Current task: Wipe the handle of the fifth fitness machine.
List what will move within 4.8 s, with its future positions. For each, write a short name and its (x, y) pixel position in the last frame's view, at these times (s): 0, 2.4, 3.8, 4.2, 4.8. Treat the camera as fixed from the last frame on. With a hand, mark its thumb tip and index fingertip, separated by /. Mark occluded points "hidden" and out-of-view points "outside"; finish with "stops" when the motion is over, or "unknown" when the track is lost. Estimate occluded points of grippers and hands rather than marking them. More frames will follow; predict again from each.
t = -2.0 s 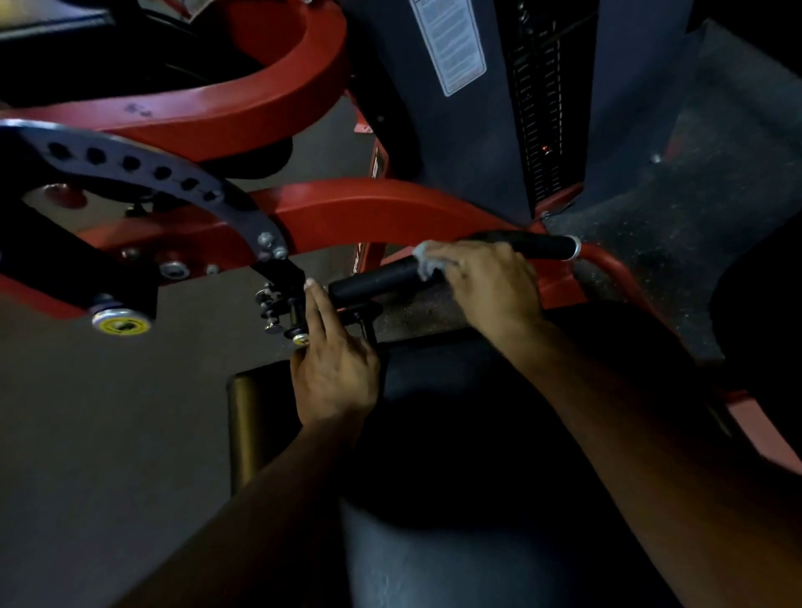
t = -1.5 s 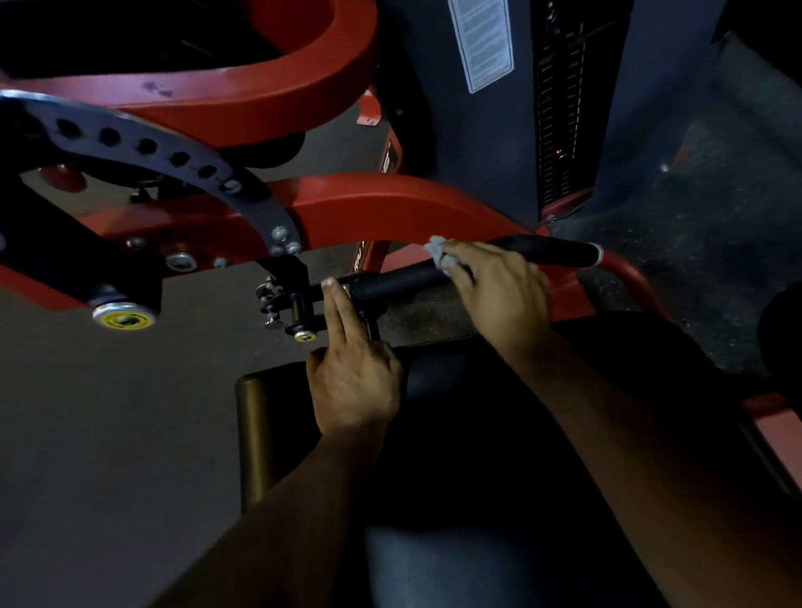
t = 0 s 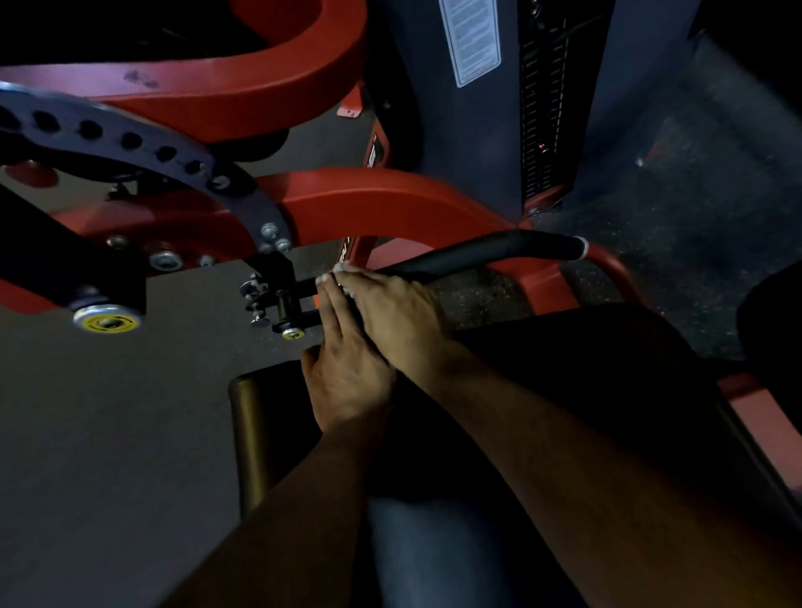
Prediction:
crumpled white wipe: (342, 270) hidden (423, 238) (509, 256) (504, 268)

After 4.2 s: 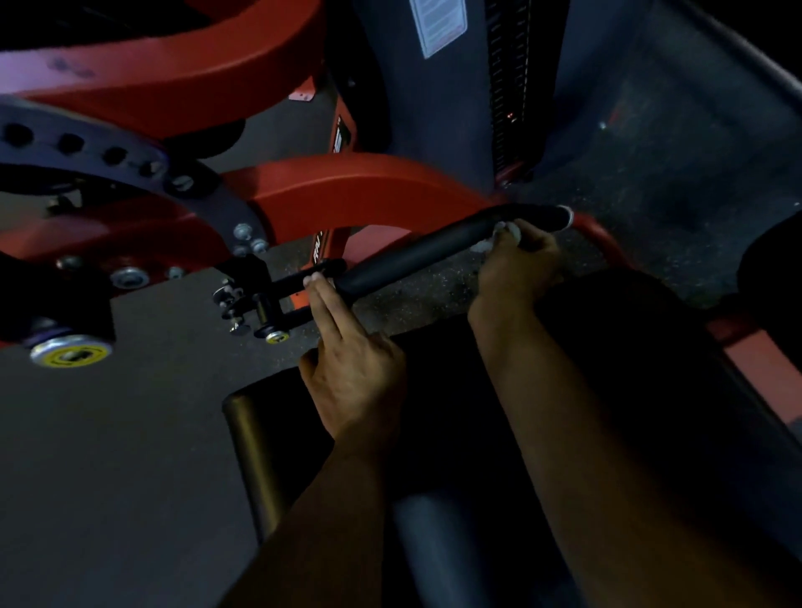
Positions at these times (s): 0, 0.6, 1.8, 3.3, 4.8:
crumpled white wipe: (501, 233) (494, 245) (364, 290) hidden hidden
left hand: (372, 338)/(317, 276) (371, 339)/(316, 278) (373, 339)/(308, 283) (418, 276)/(402, 274) (424, 263)/(403, 274)
right hand: (503, 229)/(509, 223) (485, 248)/(481, 241) (365, 298)/(350, 297) (440, 247)/(432, 239) (541, 215)/(535, 202)

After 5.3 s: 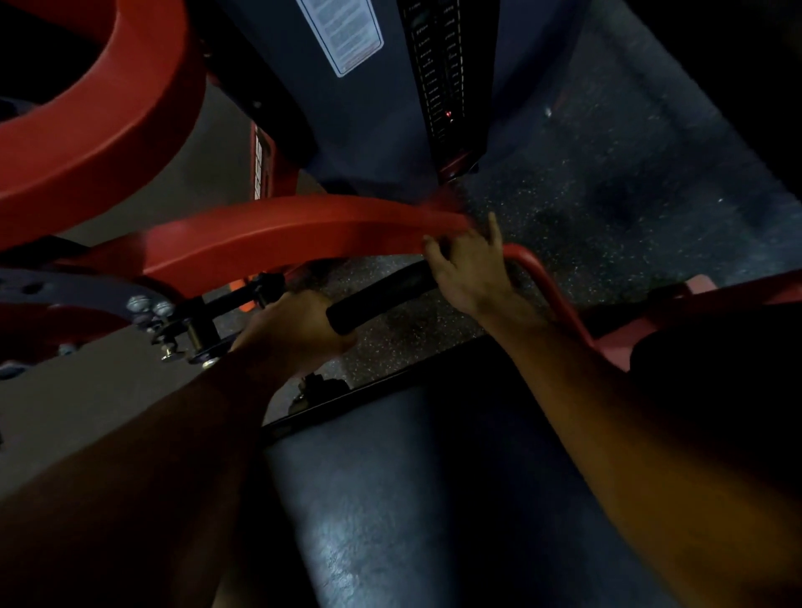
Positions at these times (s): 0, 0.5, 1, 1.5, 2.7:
left hand: (351, 328)/(323, 343) (349, 331)/(323, 345) (350, 330)/(326, 345) (351, 331)/(324, 339) (354, 322)/(331, 325)
right hand: (431, 234)/(439, 272) (462, 244)/(452, 243) (425, 244)/(421, 267) (480, 259)/(457, 243) (485, 252)/(485, 246)

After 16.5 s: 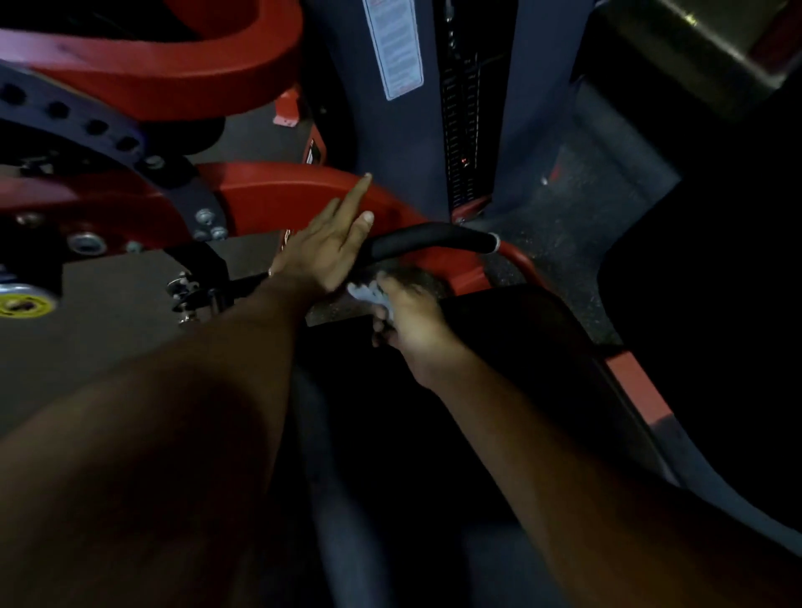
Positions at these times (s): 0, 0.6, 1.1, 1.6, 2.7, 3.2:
crumpled white wipe: (371, 295) (540, 518) outside (511, 491) (359, 249) hidden
left hand: (369, 215)/(367, 178) (521, 493)/(502, 426) outside (384, 370)/(324, 319) (359, 318)/(304, 280) (359, 319)/(305, 280)
right hand: (381, 271)/(360, 295) (531, 456)/(509, 449) outside (519, 492)/(513, 477) (393, 272)/(359, 255) (334, 236)/(353, 260)

